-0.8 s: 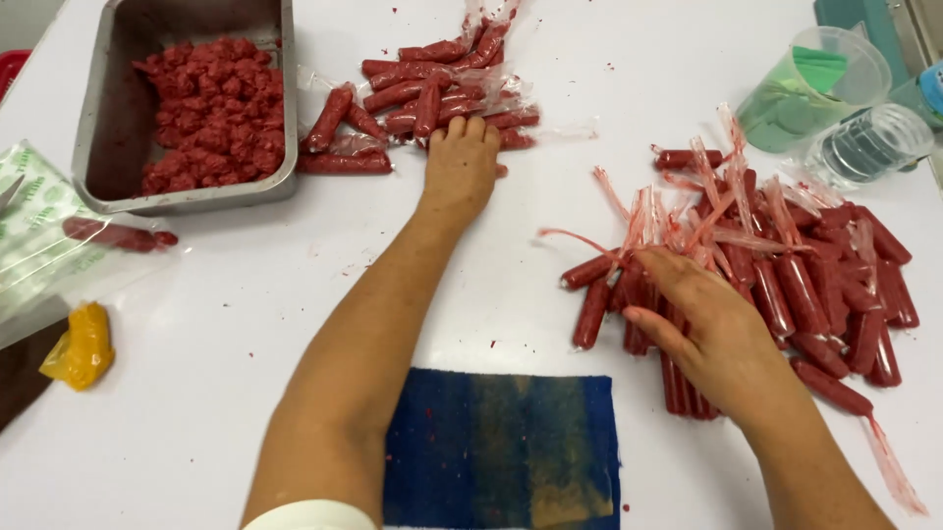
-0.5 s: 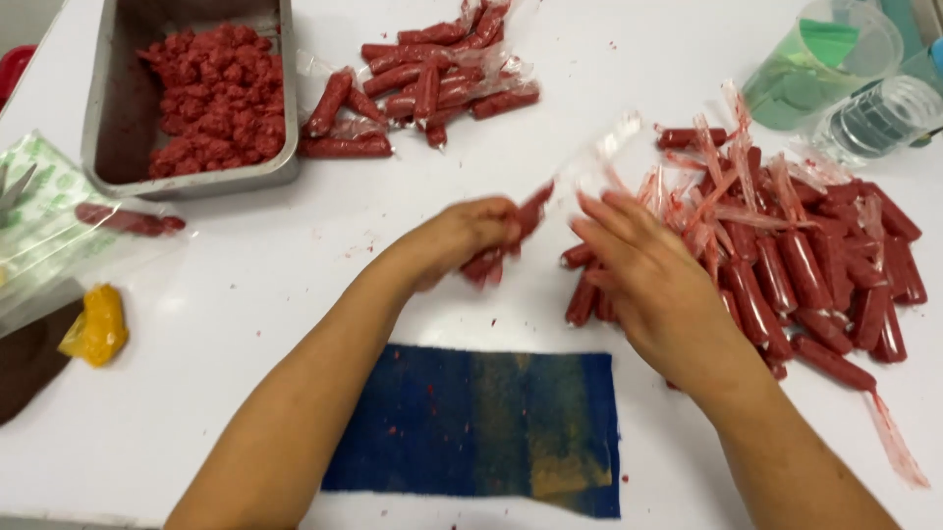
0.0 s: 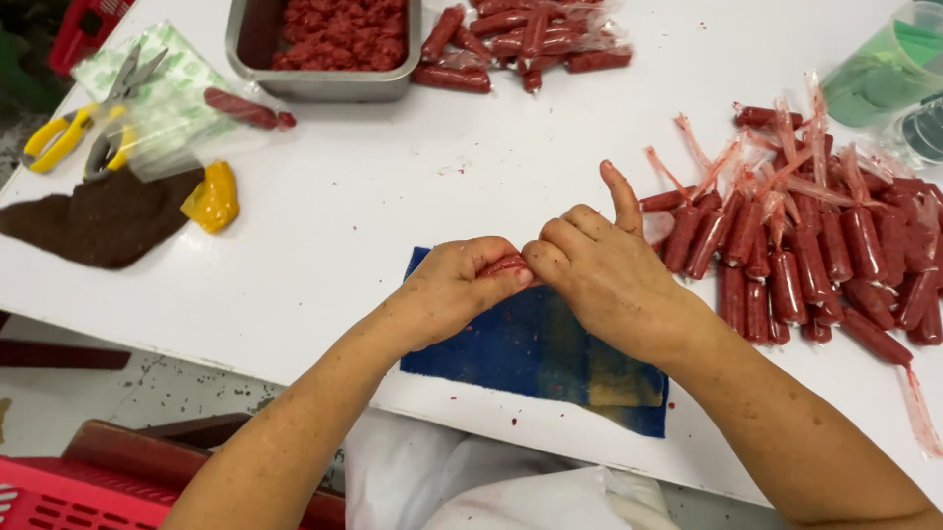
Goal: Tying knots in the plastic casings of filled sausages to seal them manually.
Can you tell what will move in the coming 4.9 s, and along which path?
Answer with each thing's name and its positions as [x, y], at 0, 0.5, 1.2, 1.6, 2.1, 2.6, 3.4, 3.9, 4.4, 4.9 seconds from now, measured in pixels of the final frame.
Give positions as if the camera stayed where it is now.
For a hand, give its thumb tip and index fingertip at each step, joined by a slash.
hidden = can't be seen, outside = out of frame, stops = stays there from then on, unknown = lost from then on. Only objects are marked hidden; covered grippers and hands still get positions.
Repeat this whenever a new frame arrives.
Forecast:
red sausage in plastic casing: [502, 266] [445, 321] [332, 282] [355, 180] [445, 311] [524, 425] [541, 334] [563, 319] [549, 301] [679, 251]
left hand: [527, 276]/[501, 290] [463, 339]/[459, 352] [334, 276]/[351, 280] [336, 151]/[366, 161] [380, 389]/[402, 346] [508, 378]/[510, 384] [564, 360]/[534, 328] [563, 312]/[537, 317] [561, 317]/[537, 297] [507, 123]/[519, 108]
right hand: [553, 259]/[542, 260] [497, 266]/[515, 273] outside [351, 173]/[325, 174] [510, 334]/[520, 346] [568, 403]/[573, 409] [554, 352]/[532, 346] [547, 321]/[570, 289] [551, 314]/[547, 304] [656, 253]/[656, 223]

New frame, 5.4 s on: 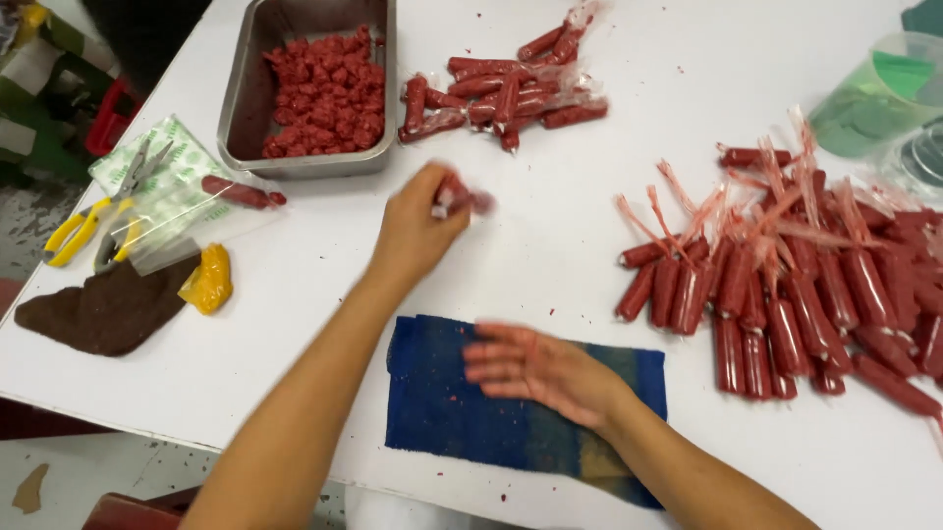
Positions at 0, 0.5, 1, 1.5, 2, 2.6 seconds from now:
red sausage in plastic casing: [458, 197] [489, 378] [451, 400] [398, 413] [317, 328] [335, 265]
left hand: [459, 210]/[455, 199] [497, 391]/[494, 373] [474, 410]/[463, 421] [426, 426]/[410, 409] [324, 319]/[348, 326] [316, 248]/[331, 255]
right hand: [529, 351]/[481, 325] [525, 317]/[527, 250] [482, 396]/[476, 378] [444, 342]/[467, 344] [339, 120]/[344, 145] [372, 272]/[375, 293]

